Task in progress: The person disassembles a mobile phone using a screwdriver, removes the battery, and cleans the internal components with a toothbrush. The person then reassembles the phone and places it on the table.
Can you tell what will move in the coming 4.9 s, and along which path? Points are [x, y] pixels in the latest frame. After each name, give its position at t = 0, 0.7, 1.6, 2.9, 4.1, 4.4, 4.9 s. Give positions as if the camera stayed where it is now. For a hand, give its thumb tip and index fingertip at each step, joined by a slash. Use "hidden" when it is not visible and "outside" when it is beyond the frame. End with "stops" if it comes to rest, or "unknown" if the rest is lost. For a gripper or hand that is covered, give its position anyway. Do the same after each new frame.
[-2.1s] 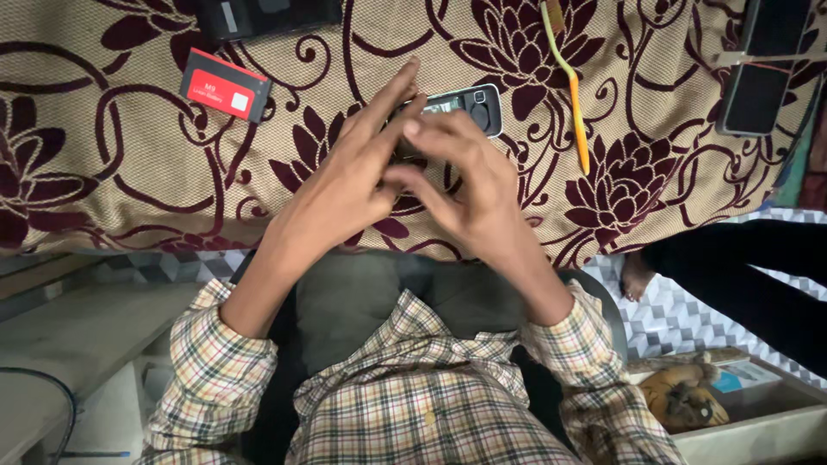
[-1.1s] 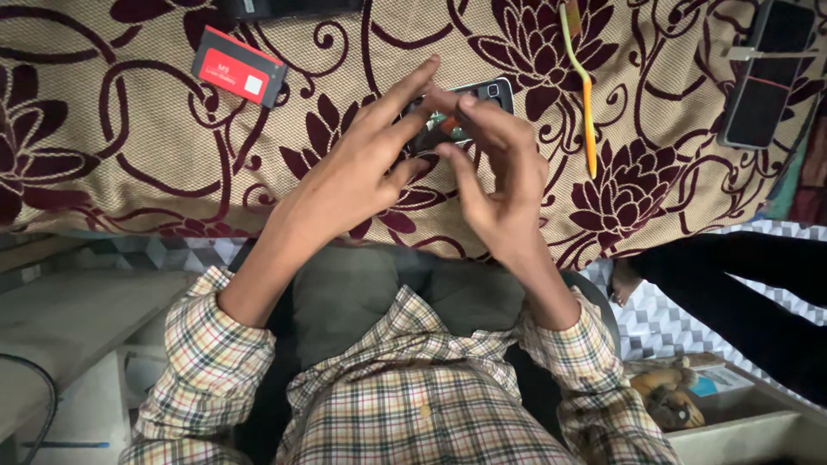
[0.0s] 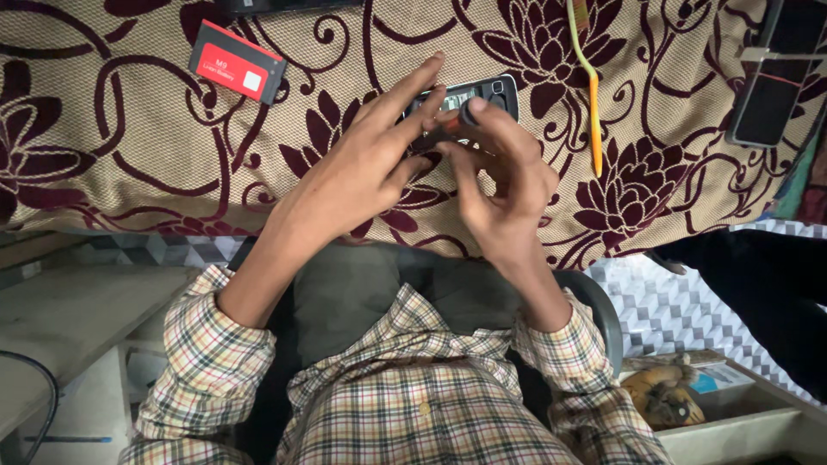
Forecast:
black and orange screwdriver: [457, 119] [501, 109] [611, 126] [540, 168] [533, 186] [514, 191] [515, 187]
left hand: [422, 166]/[447, 96] [436, 167]/[437, 132] [331, 45]/[323, 14] [459, 174]/[495, 148] [453, 177]/[494, 158] [447, 174]/[491, 158] [447, 171]/[489, 157]
right hand: [453, 143]/[481, 100] [493, 125]/[576, 81] [589, 142]/[688, 109] [526, 176]/[603, 165] [511, 193]/[584, 187] [492, 196]/[547, 195] [500, 192]/[559, 193]

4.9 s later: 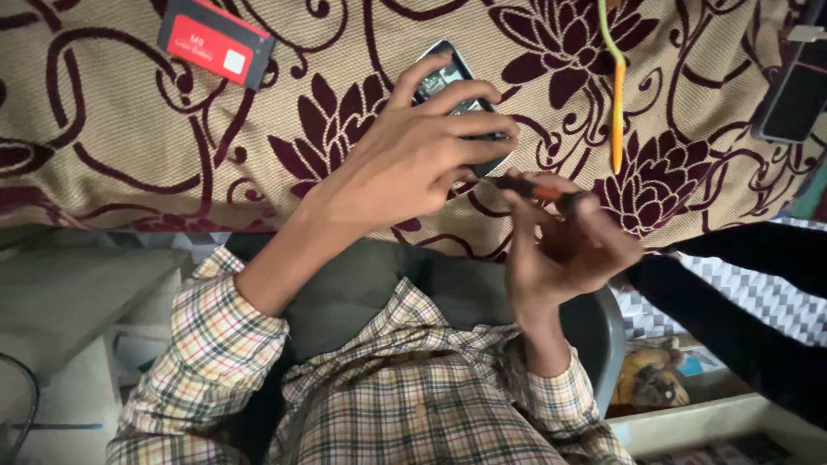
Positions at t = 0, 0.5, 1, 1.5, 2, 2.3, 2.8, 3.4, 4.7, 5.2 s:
black and orange screwdriver: [534, 190] [528, 194] [521, 185] [532, 181] [531, 181] [531, 177] [544, 192] [530, 183] [533, 167] [506, 164]
left hand: [457, 165]/[505, 152] [456, 168]/[503, 152] [460, 166]/[498, 163] [447, 159]/[497, 164] [450, 158]/[502, 158] [448, 158]/[501, 158] [450, 162]/[505, 155] [448, 161]/[500, 161] [440, 168]/[498, 159] [466, 176]/[515, 143]
right hand: [515, 192]/[585, 203] [506, 188]/[581, 214] [514, 191]/[567, 188] [516, 189]/[580, 180] [499, 191]/[576, 177] [513, 185]/[575, 168] [525, 193]/[587, 194] [518, 188]/[583, 183] [511, 191]/[584, 165] [501, 175]/[551, 144]

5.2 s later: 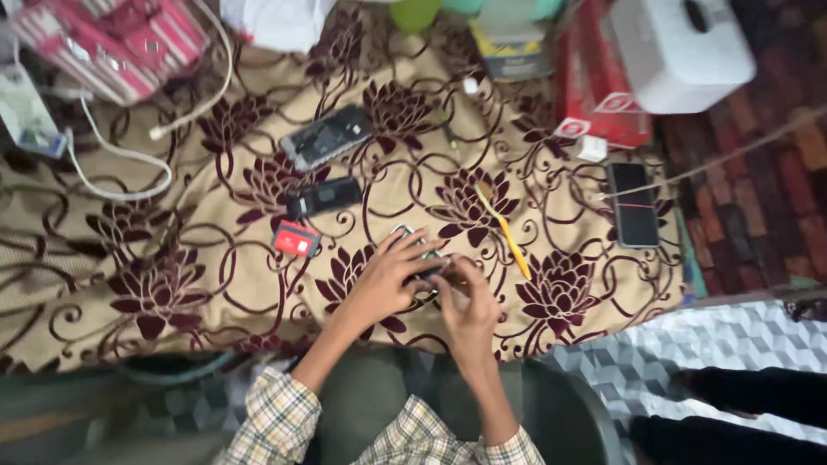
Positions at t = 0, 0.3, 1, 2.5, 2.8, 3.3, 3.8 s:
black and orange screwdriver: [439, 273] [436, 258] [439, 262] [465, 270] [476, 264] [477, 259] [488, 265]
left hand: [424, 288]/[446, 263] [421, 276]/[438, 249] [420, 273]/[426, 246] [426, 281]/[427, 253] [436, 296]/[435, 259] [419, 265]/[421, 262] [304, 173]/[320, 157]
right hand: [440, 281]/[458, 256] [442, 275]/[460, 249] [442, 269]/[455, 248] [460, 281]/[487, 260] [470, 274]/[509, 253] [471, 267]/[514, 249] [486, 273]/[529, 253]

